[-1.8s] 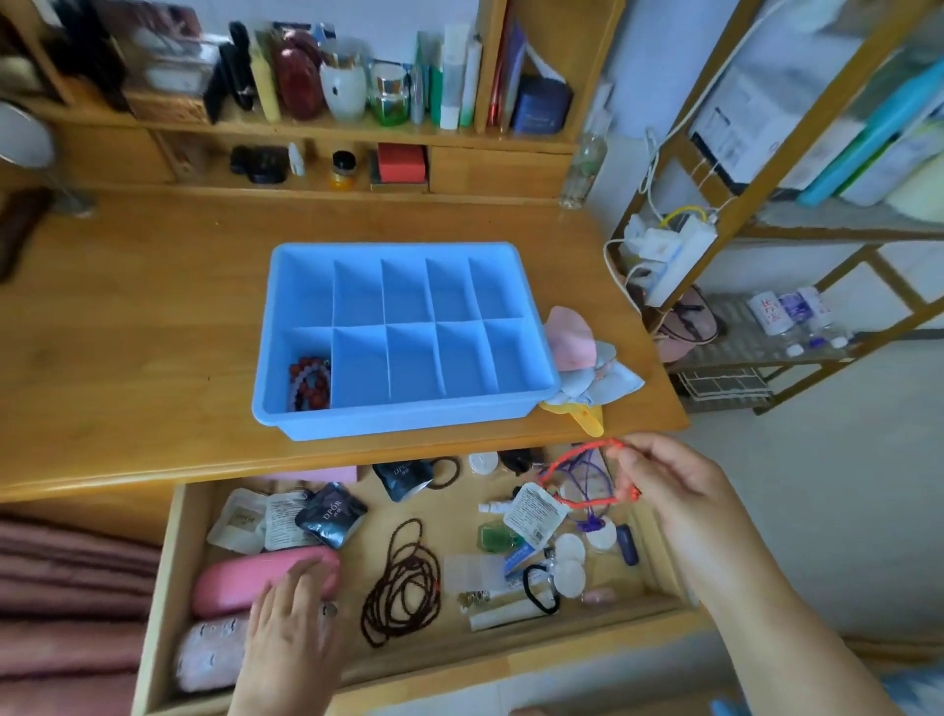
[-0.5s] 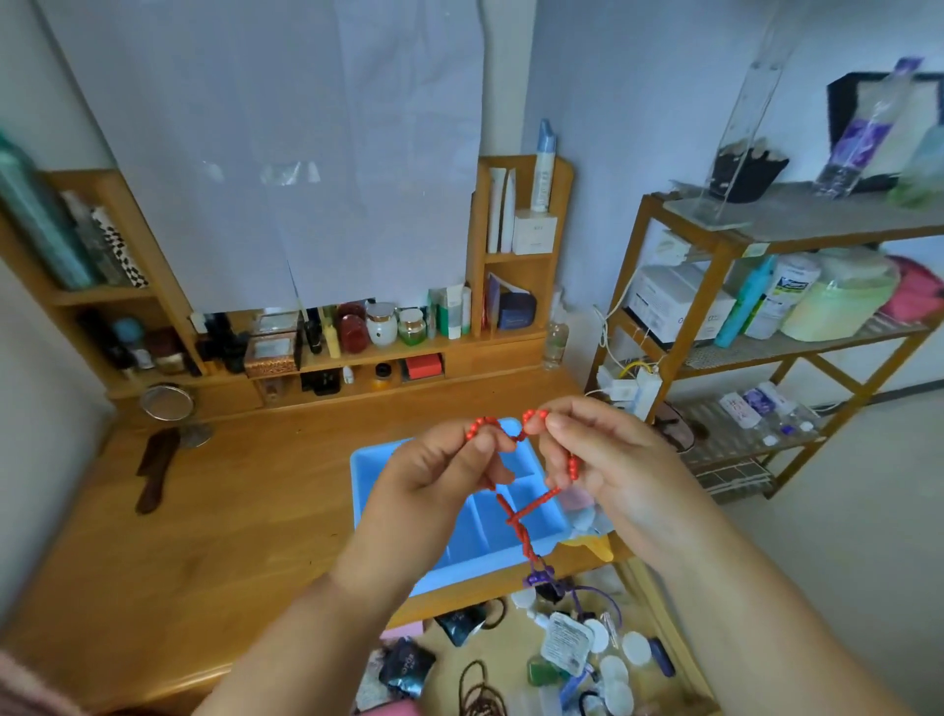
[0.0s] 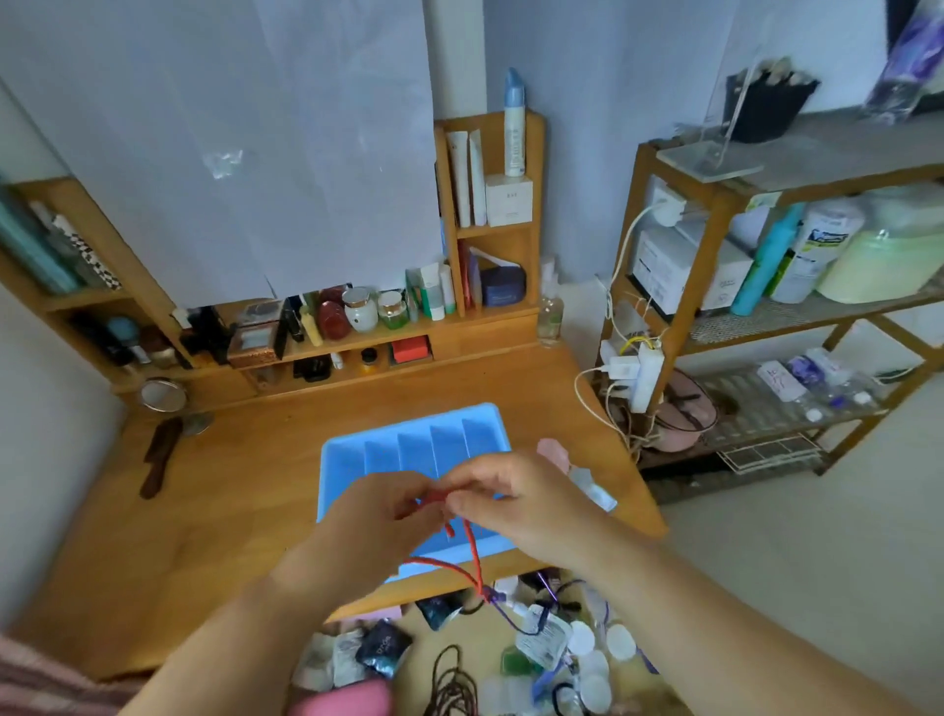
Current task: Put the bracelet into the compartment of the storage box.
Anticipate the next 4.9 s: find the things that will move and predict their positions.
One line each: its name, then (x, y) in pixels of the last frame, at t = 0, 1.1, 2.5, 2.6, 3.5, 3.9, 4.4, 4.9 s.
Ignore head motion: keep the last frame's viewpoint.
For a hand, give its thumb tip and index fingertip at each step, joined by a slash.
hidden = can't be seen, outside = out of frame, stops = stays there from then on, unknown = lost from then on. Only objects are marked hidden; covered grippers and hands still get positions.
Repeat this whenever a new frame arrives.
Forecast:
red bead bracelet: (469, 543) (262, 536) (301, 568) (302, 566) (343, 593) (345, 587) (329, 567) (329, 613)
purple cable: (519, 608) (405, 609) (387, 592) (398, 604) (385, 641) stops
left hand: (450, 501)/(450, 522) (167, 451)/(207, 466) (312, 571)/(323, 567) (300, 573)/(316, 567) (342, 557)/(362, 568) (322, 570)/(339, 583) (195, 579)/(200, 577) (292, 531)/(268, 556)
right hand: (448, 494)/(432, 486) (424, 601)/(432, 622) (431, 522)/(430, 560) (454, 521)/(467, 560) (390, 562)/(371, 558) (378, 536)/(357, 554) (466, 501)/(460, 510) (424, 581)/(406, 600)

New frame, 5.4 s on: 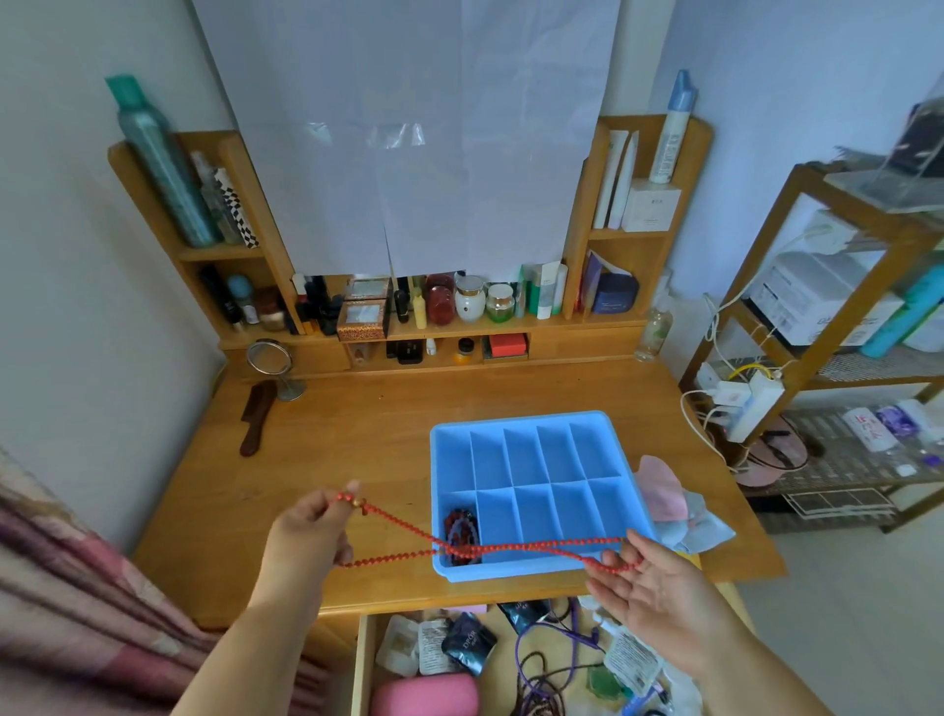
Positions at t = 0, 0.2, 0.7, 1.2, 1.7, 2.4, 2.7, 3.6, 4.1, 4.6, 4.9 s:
red bead bracelet: (475, 549) (494, 557) (476, 561) (427, 535) (451, 520) (482, 540) (493, 523) (490, 488) (500, 523) (490, 488) (479, 475)
left hand: (358, 484)/(363, 505) (432, 517)/(410, 538) (457, 472)/(437, 494) (315, 469)/(307, 498) (324, 491)/(314, 514) (496, 463)/(498, 445) (443, 496)/(452, 478) (482, 479)/(482, 470) (493, 524)/(496, 437) (459, 494)/(474, 493) (448, 461)/(467, 446)
right hand: (614, 539)/(616, 555) (599, 517)/(578, 516) (476, 650)/(490, 648) (570, 570)/(578, 576) (600, 473)/(592, 463) (482, 487)/(484, 501) (527, 509)/(501, 497) (492, 505)/(467, 449) (504, 498)/(473, 441) (516, 475)/(494, 428) (506, 491)/(489, 454)

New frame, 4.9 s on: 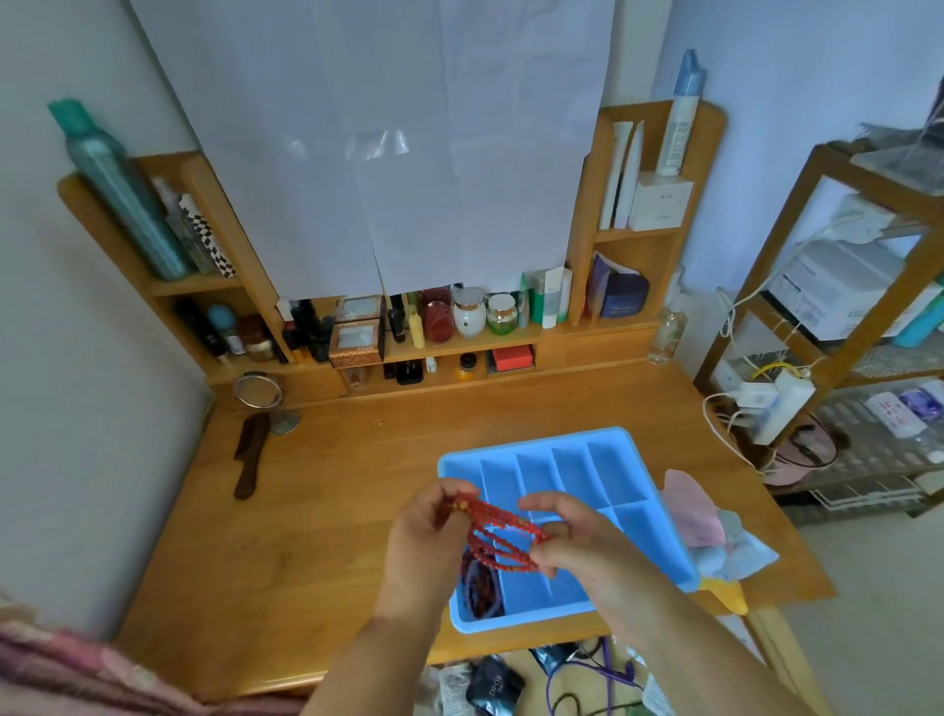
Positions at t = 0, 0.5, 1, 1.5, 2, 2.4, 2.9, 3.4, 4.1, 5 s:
red bead bracelet: (499, 531) (505, 532) (480, 566) stops
purple cable: (587, 667) (587, 667) (587, 667) (587, 667) (587, 667) (587, 667) (587, 667) (595, 705) outside outside
dark brown bead bracelet: (568, 706) (568, 706) (568, 706) (568, 706) (568, 706) (568, 706) (568, 706) outside outside (548, 667)
left hand: (462, 518)/(483, 502) (472, 512)/(475, 503) (472, 536)/(477, 532) (460, 524)/(480, 527) (457, 679)/(475, 674) outside outside outside (654, 674)/(662, 703) (555, 621)/(559, 630)
right hand: (534, 560)/(510, 511) (533, 556)/(538, 543) (470, 658)/(493, 622) (476, 659)/(493, 623) outside outside outside outside outside/(609, 703) (561, 612)/(550, 638)

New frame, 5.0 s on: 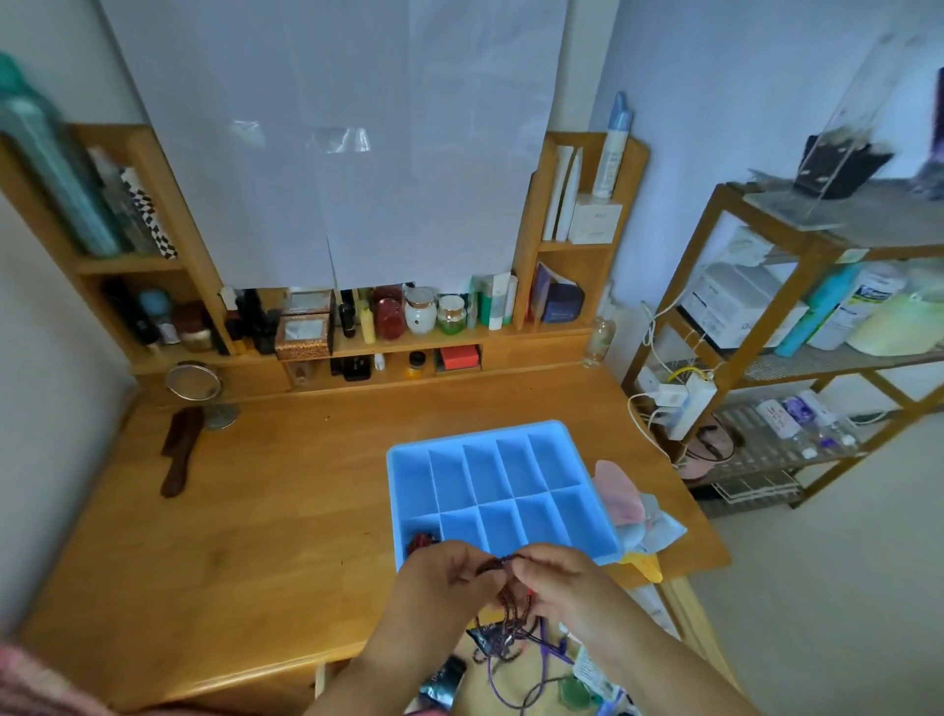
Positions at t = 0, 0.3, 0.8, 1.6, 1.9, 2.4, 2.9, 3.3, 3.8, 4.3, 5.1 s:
purple cable: (522, 664) (537, 664) (566, 663) (570, 674) (569, 673) (572, 684) (577, 688) (576, 686) (589, 695) (611, 703) (634, 687)
dark brown bead bracelet: (500, 598) (494, 601) (519, 581) (523, 609) (521, 620) (524, 639) (529, 649) (515, 627) (552, 614) (595, 612) (609, 620)
left hand: (503, 575)/(506, 581) (489, 571)/(505, 569) (528, 559)/(542, 562) (531, 577)/(533, 578) (519, 594)/(533, 596) (535, 603)/(536, 609) (519, 623)/(539, 628) (490, 602)/(509, 596) (559, 593)/(573, 602) (635, 616)/(602, 566) (653, 568)/(650, 606)
right hand: (508, 567)/(498, 589) (519, 546)/(509, 571) (544, 547)/(550, 557) (548, 582)/(544, 583) (561, 567)/(560, 578) (543, 622)/(548, 617) (565, 597)/(569, 624) (586, 590)/(578, 598) (578, 548)/(560, 558) (594, 527)/(600, 576) (621, 597)/(618, 584)

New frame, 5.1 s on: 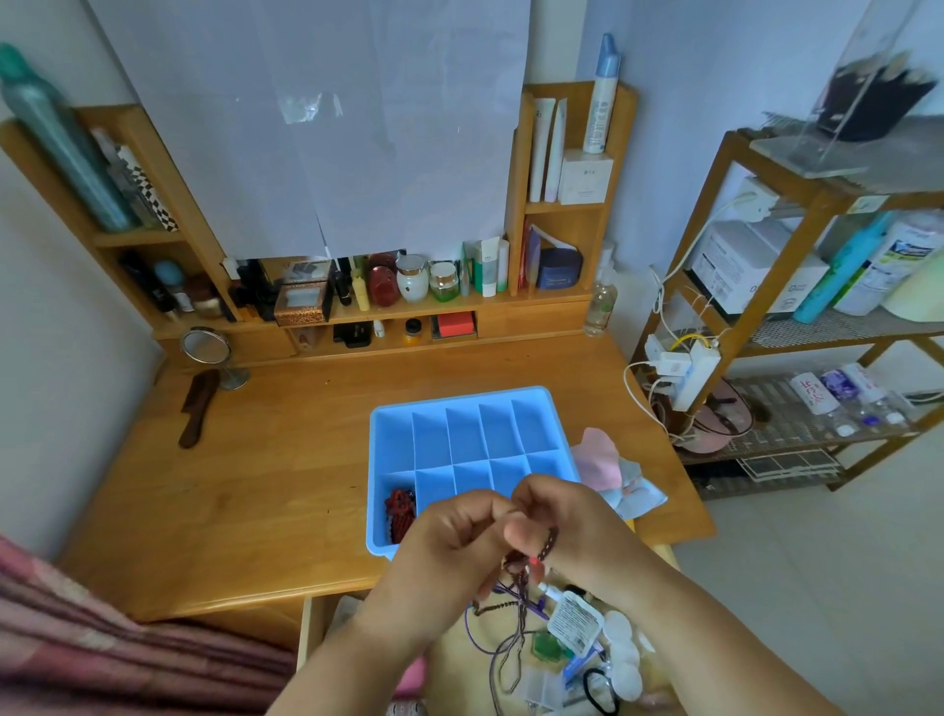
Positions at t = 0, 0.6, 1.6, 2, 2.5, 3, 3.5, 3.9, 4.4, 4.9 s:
purple cable: (501, 620) (501, 625) (506, 633) (506, 626) (509, 630) (496, 640) (505, 637) (502, 619) stops
dark brown bead bracelet: (525, 568) (526, 525) (521, 568) (506, 546) (504, 586) (518, 582) (535, 597) (534, 596) (538, 632) (540, 639)
left hand: (539, 515)/(529, 549) (493, 473)/(495, 484) (502, 557)/(492, 557) (484, 570)/(500, 541) (478, 555)/(477, 559) (494, 527)/(525, 532) (488, 614)/(506, 605) (538, 608)/(490, 638) (599, 692)/(516, 609) (538, 649)/(490, 683)
right hand: (489, 537)/(515, 531) (537, 475)/(489, 510) (532, 495)/(535, 512) (542, 484)/(511, 499) (546, 527)/(528, 519) (544, 575)/(520, 510) (574, 535)/(583, 483) (569, 558)/(567, 512) (558, 576)/(564, 529) (617, 572)/(605, 555)

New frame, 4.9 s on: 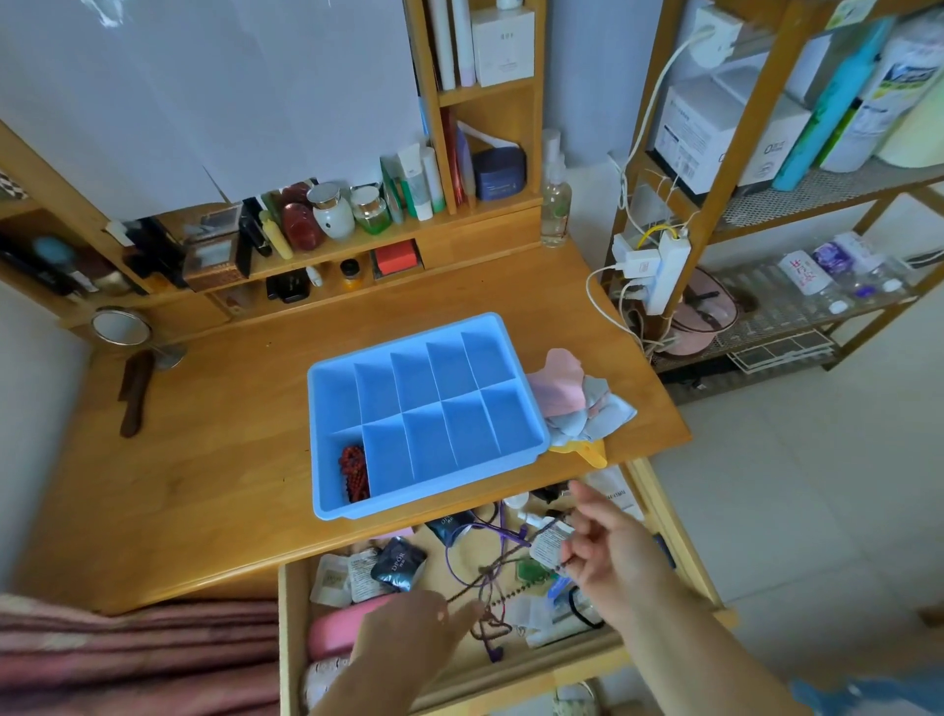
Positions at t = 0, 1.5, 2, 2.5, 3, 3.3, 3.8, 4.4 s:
dark brown bead bracelet: (494, 583) (465, 575) (432, 601) (434, 594) (418, 590) (427, 594) (444, 602) (433, 598)
left hand: (493, 594)/(452, 629) (361, 625)/(362, 616) (391, 669)/(401, 665) (399, 661)/(401, 667) (408, 601)/(417, 572) (423, 595)/(429, 581) (424, 624)/(432, 608) (419, 589)/(427, 595)
right hand: (568, 505)/(558, 487) (600, 515)/(612, 523) (455, 644)/(457, 636) (429, 610)/(431, 632) (420, 596)/(402, 603) (433, 590)/(438, 624) (448, 584)/(437, 592) (438, 580)/(426, 591)

